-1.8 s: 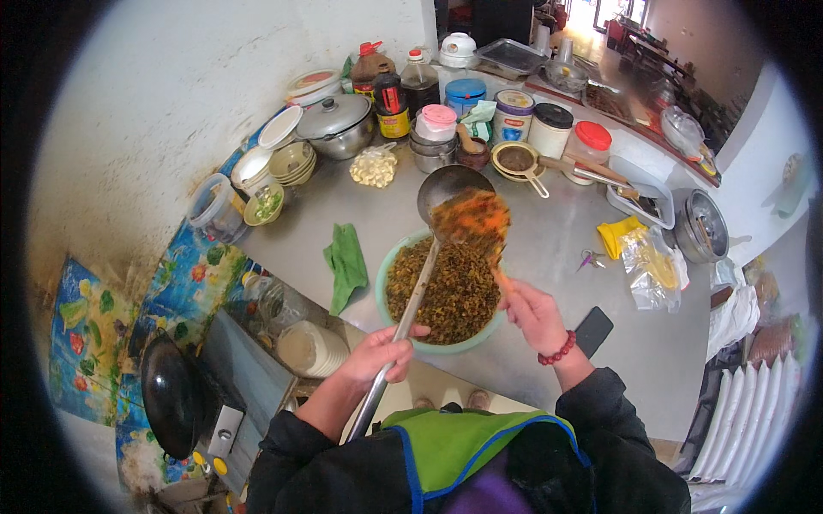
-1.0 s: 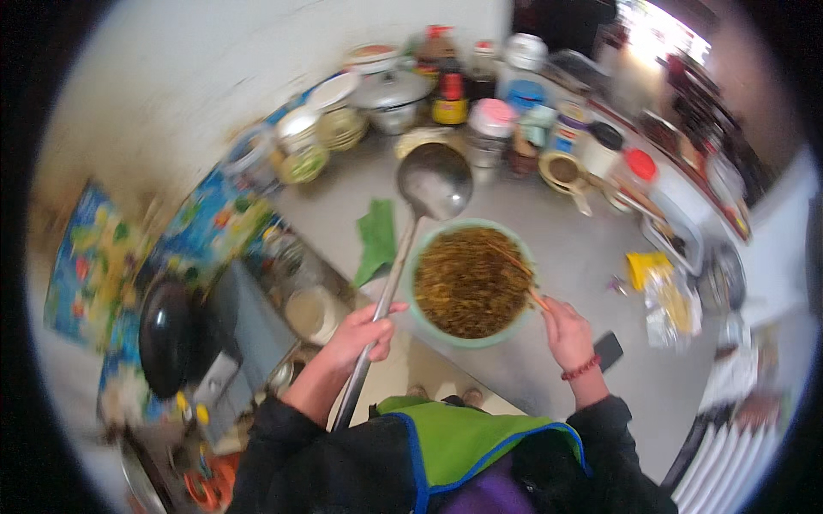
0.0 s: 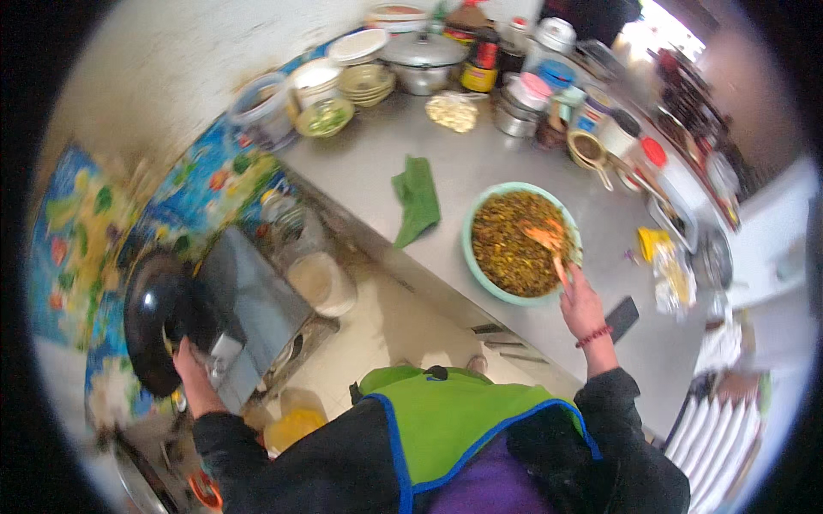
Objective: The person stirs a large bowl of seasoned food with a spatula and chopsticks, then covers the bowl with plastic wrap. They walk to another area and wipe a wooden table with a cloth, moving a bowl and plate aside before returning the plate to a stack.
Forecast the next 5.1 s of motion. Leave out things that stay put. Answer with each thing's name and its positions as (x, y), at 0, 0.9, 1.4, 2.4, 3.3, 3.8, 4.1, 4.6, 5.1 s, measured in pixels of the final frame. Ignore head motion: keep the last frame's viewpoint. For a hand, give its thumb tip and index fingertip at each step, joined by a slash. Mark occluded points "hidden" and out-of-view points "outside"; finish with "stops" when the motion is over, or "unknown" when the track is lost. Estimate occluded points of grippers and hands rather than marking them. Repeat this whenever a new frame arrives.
long-handled metal ladle: (176, 347) (188, 330) stops
orange spatula: (556, 253) (542, 252) (495, 256) (487, 266) (490, 266) (519, 253) (521, 249) (517, 252) (515, 264)
wooden chopstick: hidden hidden hidden hidden hidden (641, 236) (545, 293) (534, 254) (539, 233)
left hand: (183, 335)/(185, 338) (392, 292)/(401, 291) (483, 287)/(474, 291) (486, 305)/(482, 309) (489, 301)/(480, 303) (516, 289)/(516, 299) (517, 287)/(520, 296) (513, 296)/(516, 303) (511, 308)/(514, 311)
right hand: (568, 297)/(572, 265) (537, 304)/(550, 273) (650, 288)/(647, 293) (670, 225)/(667, 226) (689, 235)/(687, 238) (651, 265)/(644, 260) (579, 298)/(573, 289) (568, 268)/(565, 258) (569, 254)/(565, 245)

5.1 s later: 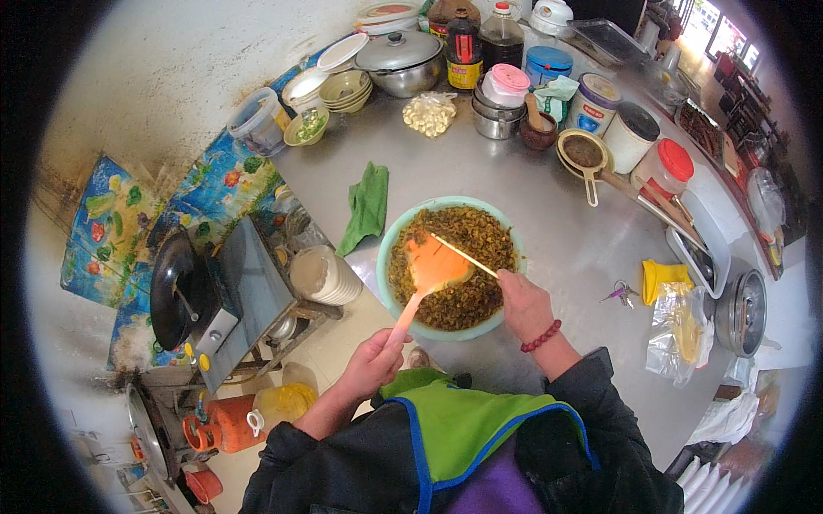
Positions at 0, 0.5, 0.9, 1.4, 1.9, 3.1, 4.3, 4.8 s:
orange spatula: (420, 292) (418, 292) (424, 302) (398, 282) (398, 283) (423, 281) (428, 302) (393, 285)
wooden chopstick: (468, 258) (457, 280) (476, 256) (466, 258) (489, 245) (476, 263) (450, 267) (483, 250)
left hand: (399, 338)/(410, 342) (395, 335)/(405, 344) (399, 348)/(407, 353) (381, 332)/(392, 339) (374, 331)/(388, 337) (403, 338)/(412, 335) (403, 355)/(409, 355) (374, 341)/(382, 344)
right hand: (506, 288)/(502, 276) (498, 298)/(485, 279) (511, 283)/(503, 265) (511, 293)/(502, 274) (522, 280)/(518, 265) (513, 291)/(504, 272) (501, 293)/(492, 275) (524, 283)/(520, 271)

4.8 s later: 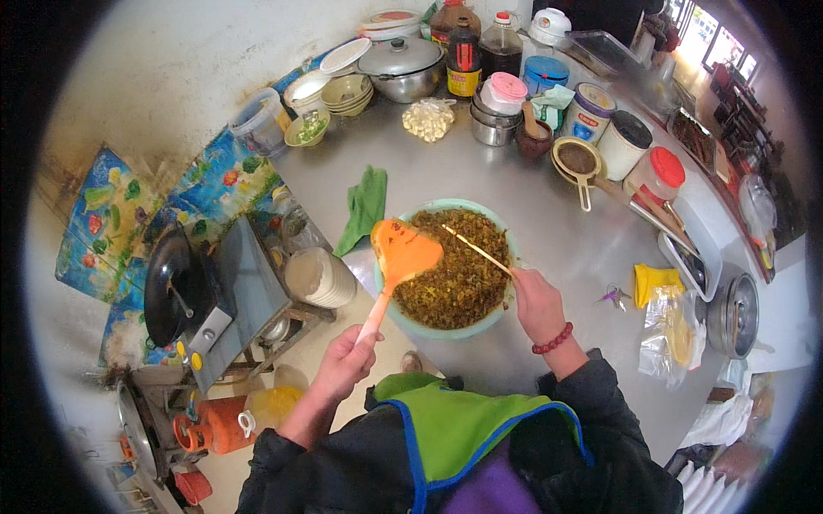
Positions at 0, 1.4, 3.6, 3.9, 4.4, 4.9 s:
orange spatula: (391, 283) (404, 274) (431, 257) (402, 247) (412, 249) (420, 273)
wooden chopstick: (480, 251) (476, 249) (444, 266) (476, 251) (482, 250) (476, 237)
left hand: (371, 337)/(379, 340) (382, 330)/(396, 336) (405, 317)/(421, 324) (377, 315)/(394, 317) (402, 308)/(414, 308) (402, 330)/(415, 334)
right hand: (518, 283)/(515, 272) (511, 284)/(508, 271) (494, 295)/(489, 285) (515, 279)/(512, 269) (518, 288)/(516, 278) (511, 273)/(509, 262)

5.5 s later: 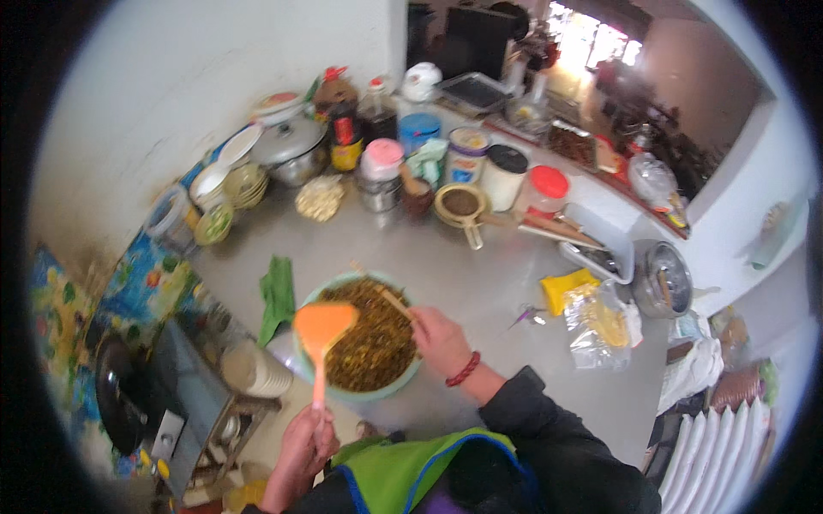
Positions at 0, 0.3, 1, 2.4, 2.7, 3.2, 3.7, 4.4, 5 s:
orange spatula: (319, 357) (347, 368) (335, 362) (313, 352) (336, 360) (317, 350) (323, 359) (321, 359) (331, 360)
wooden chopstick: (386, 294) (365, 298) (382, 333) (382, 344) (370, 303) (381, 347) (372, 328) (379, 315) (375, 307)
left hand: (314, 407)/(329, 418) (336, 419)/(352, 431) (330, 414)/(347, 421) (317, 405)/(333, 412) (332, 409)/(347, 415) (319, 400)/(334, 408) (323, 405)/(334, 415) stops
right hand: (416, 324)/(413, 311) (400, 333)/(398, 320) (397, 351)/(396, 341) (408, 358)/(400, 361) (394, 326)/(383, 326) (414, 366)/(405, 371) (415, 350)/(412, 340) (416, 340)/(412, 332) (413, 332)/(410, 324)

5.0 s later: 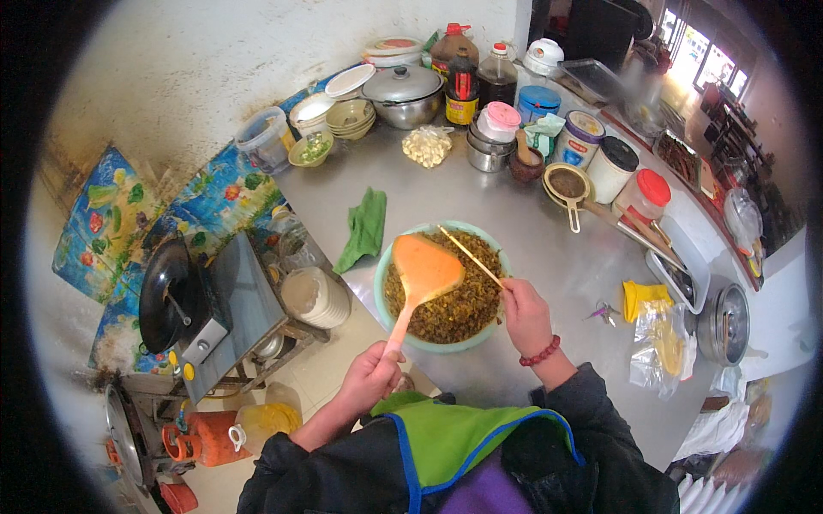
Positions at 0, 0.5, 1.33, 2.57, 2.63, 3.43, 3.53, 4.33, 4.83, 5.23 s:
orange spatula: (413, 302) (403, 295) (403, 287) (424, 306) (425, 305) (374, 286) (375, 287) (377, 288) (437, 319) (442, 322)
wooden chopstick: (473, 260) (471, 275) (494, 250) (456, 276) (458, 272) (520, 296) (518, 302) (490, 301) (483, 247) (469, 250)
left hand: (394, 347)/(400, 361) (389, 343)/(398, 356) (381, 342)/(392, 342) (402, 356)/(409, 347) (404, 357)/(411, 348) (366, 331)/(376, 331) (367, 332)/(378, 332) (370, 333)/(379, 332) (398, 355)/(415, 363) (403, 357)/(422, 365)
right hand: (504, 294)/(502, 285) (501, 309)/(500, 300) (521, 288)/(522, 280) (495, 296)/(492, 288) (499, 292)/(496, 284) (543, 322)/(539, 317) (538, 327)/(535, 325) (509, 338)/(505, 337) (498, 290)/(489, 289) (486, 293)/(480, 292)

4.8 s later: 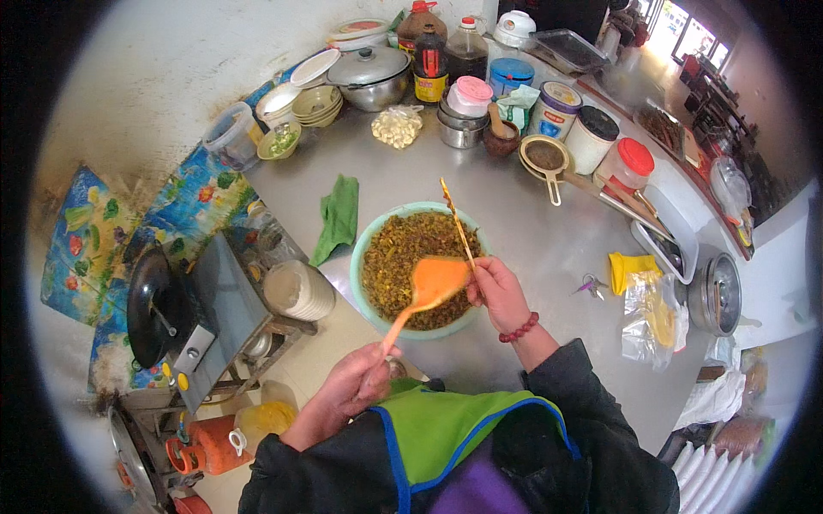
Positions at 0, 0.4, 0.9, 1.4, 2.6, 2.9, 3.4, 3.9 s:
orange spatula: (415, 307) (420, 310) (402, 292) (414, 299) (384, 288) (376, 282) (359, 276) (418, 304)
wooden chopstick: (459, 227) (445, 231) (446, 261) (455, 241) (453, 261) (451, 257) (469, 255) (461, 234)
left hand: (378, 347)/(397, 354) (384, 350)/(404, 356) (371, 338)/(393, 342) (381, 341)/(402, 346) (371, 348)/(372, 337) (366, 345)/(365, 332) (353, 334)/(362, 326) (381, 348)/(401, 352)
right hand: (478, 271)/(468, 270) (466, 275)/(459, 274) (468, 295)/(461, 294) (475, 278)/(465, 280) (479, 296)/(476, 291) (483, 294)/(480, 288) (503, 285)/(504, 280) (488, 274)/(492, 267)

